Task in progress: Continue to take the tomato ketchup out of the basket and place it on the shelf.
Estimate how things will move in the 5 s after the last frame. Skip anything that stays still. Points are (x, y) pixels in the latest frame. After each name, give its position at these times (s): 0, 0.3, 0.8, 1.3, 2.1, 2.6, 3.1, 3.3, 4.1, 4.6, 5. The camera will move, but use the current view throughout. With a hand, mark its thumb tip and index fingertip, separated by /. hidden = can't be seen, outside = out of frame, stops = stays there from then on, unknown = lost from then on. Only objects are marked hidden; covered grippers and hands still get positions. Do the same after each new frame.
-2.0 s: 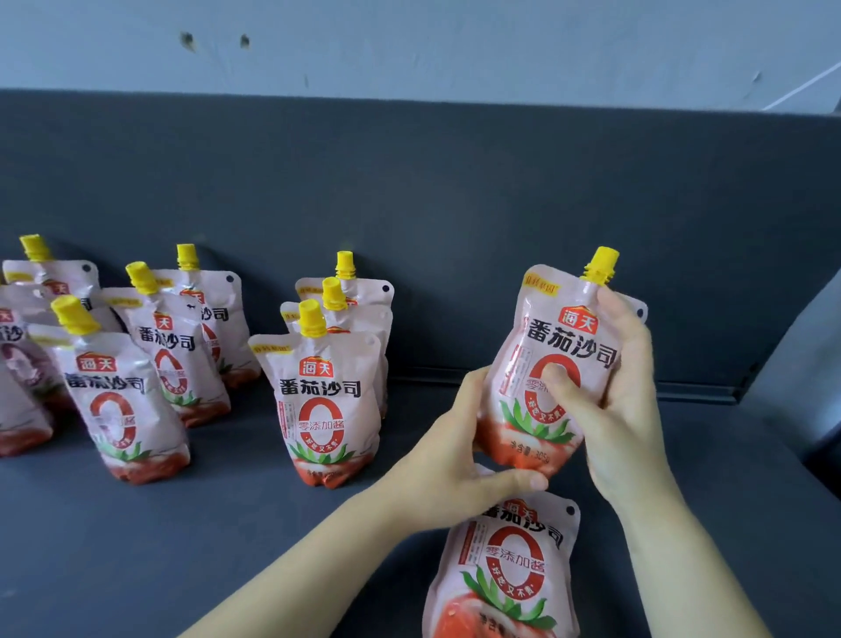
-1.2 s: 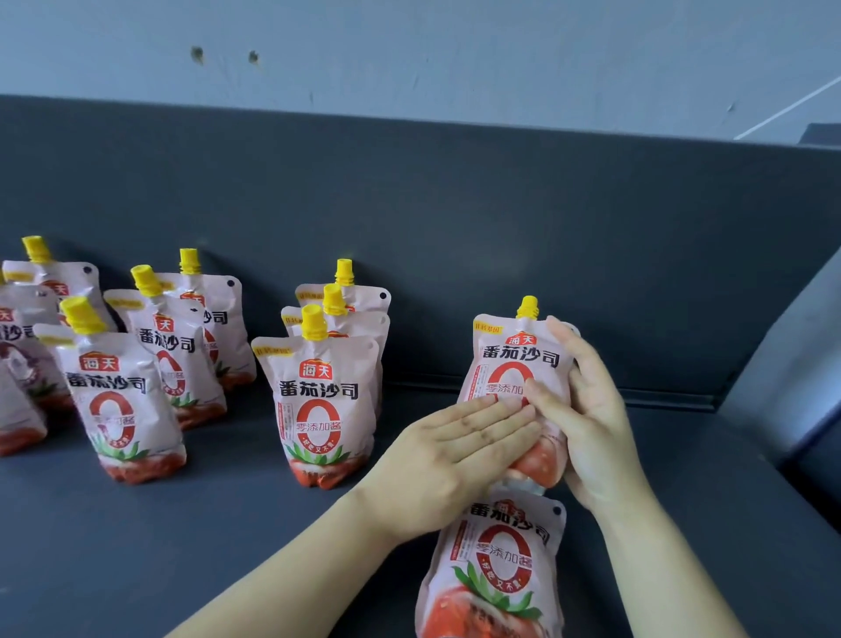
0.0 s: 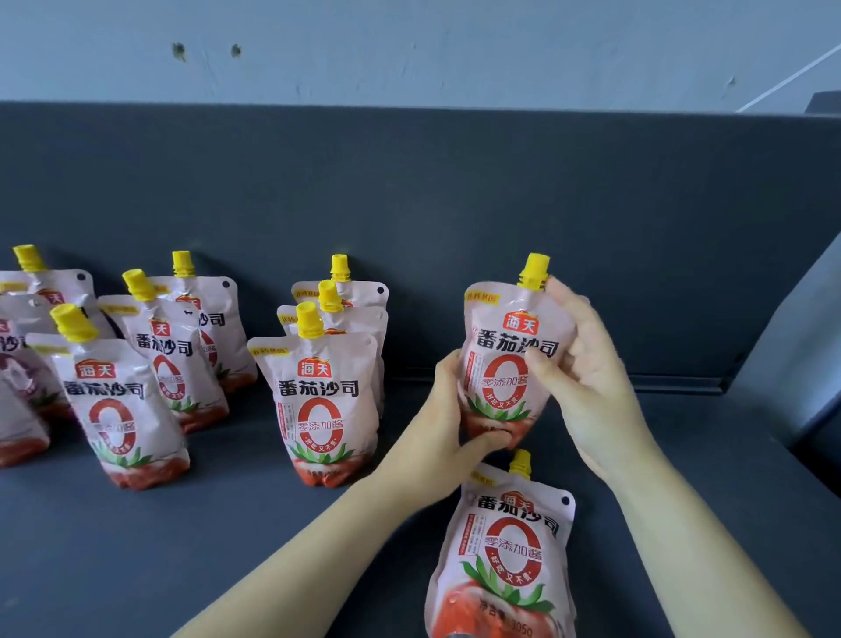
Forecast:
pink ketchup pouch with yellow cap: (510, 360) (520, 368) (501, 367) (505, 365) (500, 344) (503, 353) stops
pink ketchup pouch with yellow cap: (506, 559) (506, 559) (506, 559) (506, 559) (506, 559) (506, 559) (513, 585) (509, 577) (507, 542) (533, 529) (558, 556)
left hand: (510, 436)/(479, 348) (500, 421)/(477, 343) (456, 358)/(462, 349) (450, 362)/(456, 342) (476, 415)/(496, 349) (520, 477)/(511, 438) (498, 626)/(530, 556) (494, 604)/(516, 548) (469, 555)/(481, 516) (535, 592)/(531, 546) (560, 538)/(562, 551)
right hand: (524, 349)/(541, 283) (537, 360)/(554, 299) (520, 393)/(522, 366) (524, 380)/(529, 359) (517, 380)/(527, 351) (539, 435)/(554, 403) outside/(478, 574) (516, 629)/(498, 593) (545, 600)/(534, 530) (561, 581)/(569, 504) (599, 593)/(591, 529)

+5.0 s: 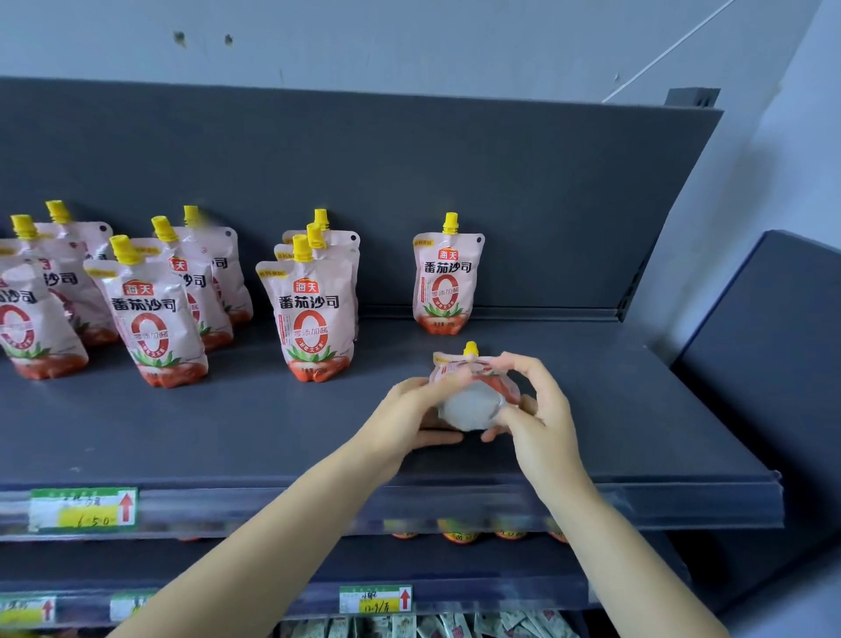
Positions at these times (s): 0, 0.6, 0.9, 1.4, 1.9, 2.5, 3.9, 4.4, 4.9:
pink ketchup pouch with yellow cap: (472, 389) (473, 321) (454, 309) (455, 300) stops
left hand: (472, 376)/(477, 392) (452, 358)/(443, 281) (439, 341)/(415, 287) (438, 335)/(409, 299) (426, 359)/(393, 319) unknown
right hand: (499, 414)/(489, 366) (480, 329)/(491, 293) (462, 351)/(472, 308) (466, 340)/(484, 303) (478, 339)/(507, 277) outside outside outside outside

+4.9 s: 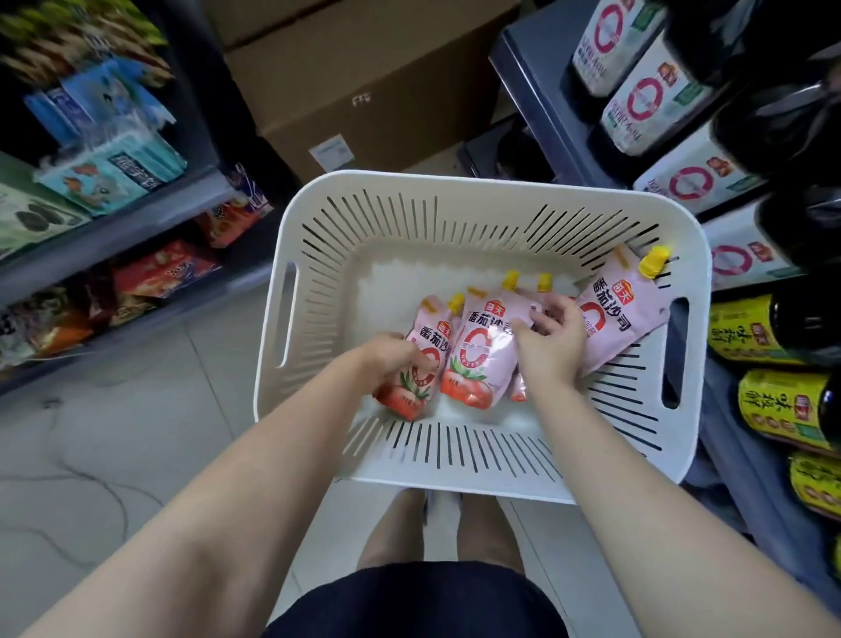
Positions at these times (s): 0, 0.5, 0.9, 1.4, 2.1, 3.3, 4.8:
pink ketchup pouch with yellow cap: (423, 358) (406, 320) (398, 319) (389, 319) hidden hidden hidden
pink ketchup pouch with yellow cap: (482, 345) (461, 339) (446, 322) (458, 342) hidden hidden hidden
left hand: (431, 372)/(427, 364) (425, 317)/(398, 307) (419, 315)/(405, 273) (411, 316)/(377, 266) unknown
right hand: (510, 324)/(535, 295) (448, 361)/(470, 297) (417, 353)/(445, 295) (453, 373)/(439, 294) unknown

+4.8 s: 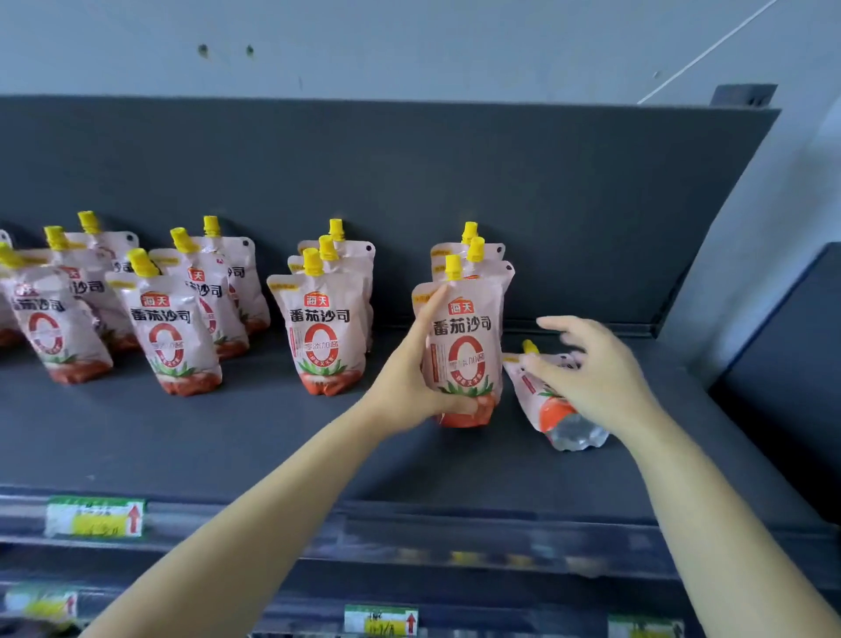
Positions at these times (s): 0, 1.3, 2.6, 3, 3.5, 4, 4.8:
pink ketchup pouch with yellow cap: (461, 350) (472, 421) (449, 418) (453, 416) (469, 422) (469, 344) (485, 346)
left hand: (472, 410)/(453, 293) (468, 419)/(465, 392) (487, 459)/(493, 446) (472, 454)/(478, 447) (479, 420)/(476, 415) (473, 387)/(445, 312) (488, 369)/(486, 338)
right hand: (524, 357)/(535, 320) (502, 409)/(490, 400) (494, 418)/(489, 414) (499, 426)/(495, 418) (505, 439)/(501, 416) (467, 368)/(484, 325) (537, 380)/(579, 359)

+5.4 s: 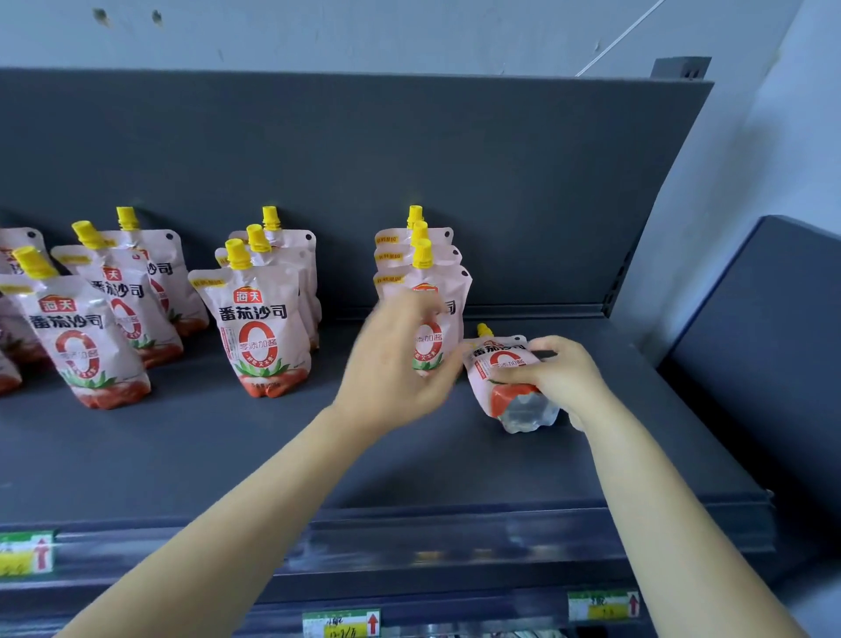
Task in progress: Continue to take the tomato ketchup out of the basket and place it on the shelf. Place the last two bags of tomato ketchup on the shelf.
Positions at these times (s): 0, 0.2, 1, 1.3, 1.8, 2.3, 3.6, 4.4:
pink ketchup pouch with yellow cap: (510, 379) (514, 382) (525, 282) (528, 271) (526, 272) (517, 266) stops
left hand: (467, 340)/(441, 307) (521, 380)/(483, 363) (523, 329)/(486, 277) (521, 324)/(484, 269) (526, 335)/(483, 280) (402, 467)/(385, 387) outside outside
right hand: (486, 375)/(515, 353) (503, 371)/(533, 337) (522, 302)/(540, 266) (529, 324)/(554, 271) (532, 319)/(562, 280) (417, 328)/(430, 283) outside outside

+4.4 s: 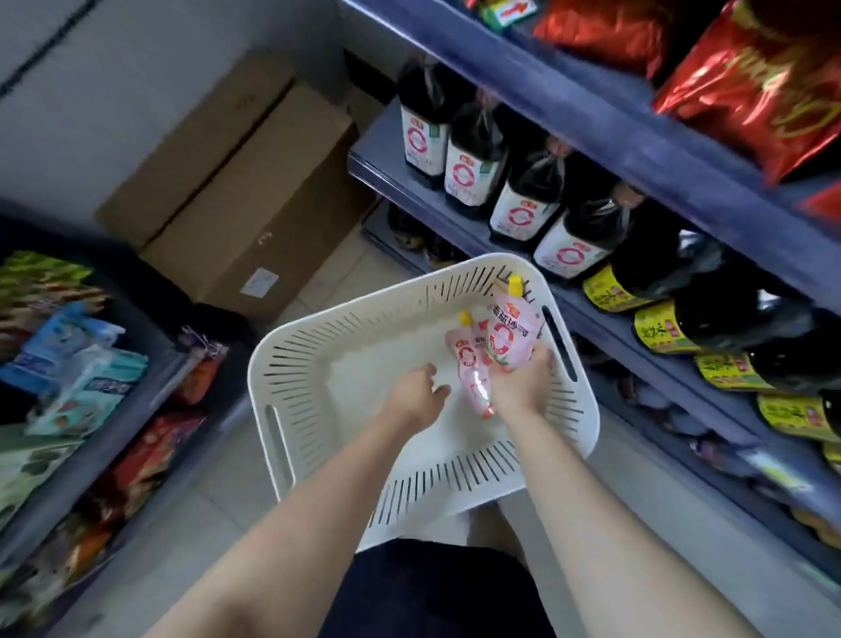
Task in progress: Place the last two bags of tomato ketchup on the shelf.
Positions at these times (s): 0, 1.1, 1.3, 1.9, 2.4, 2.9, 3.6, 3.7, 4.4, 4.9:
pink ketchup pouch with yellow cap: (472, 367) (381, 387) (385, 392) (382, 401) hidden hidden hidden hidden hidden hidden
pink ketchup pouch with yellow cap: (510, 330) (456, 393) (456, 394) (461, 375) hidden hidden hidden hidden hidden hidden
left hand: (444, 385)/(430, 371) (418, 384)/(404, 364) (385, 407)/(366, 372) (396, 404)/(380, 381) unknown
right hand: (489, 361)/(524, 347) (470, 401)/(464, 386) (443, 411)/(469, 389) (447, 395)/(467, 356) unknown

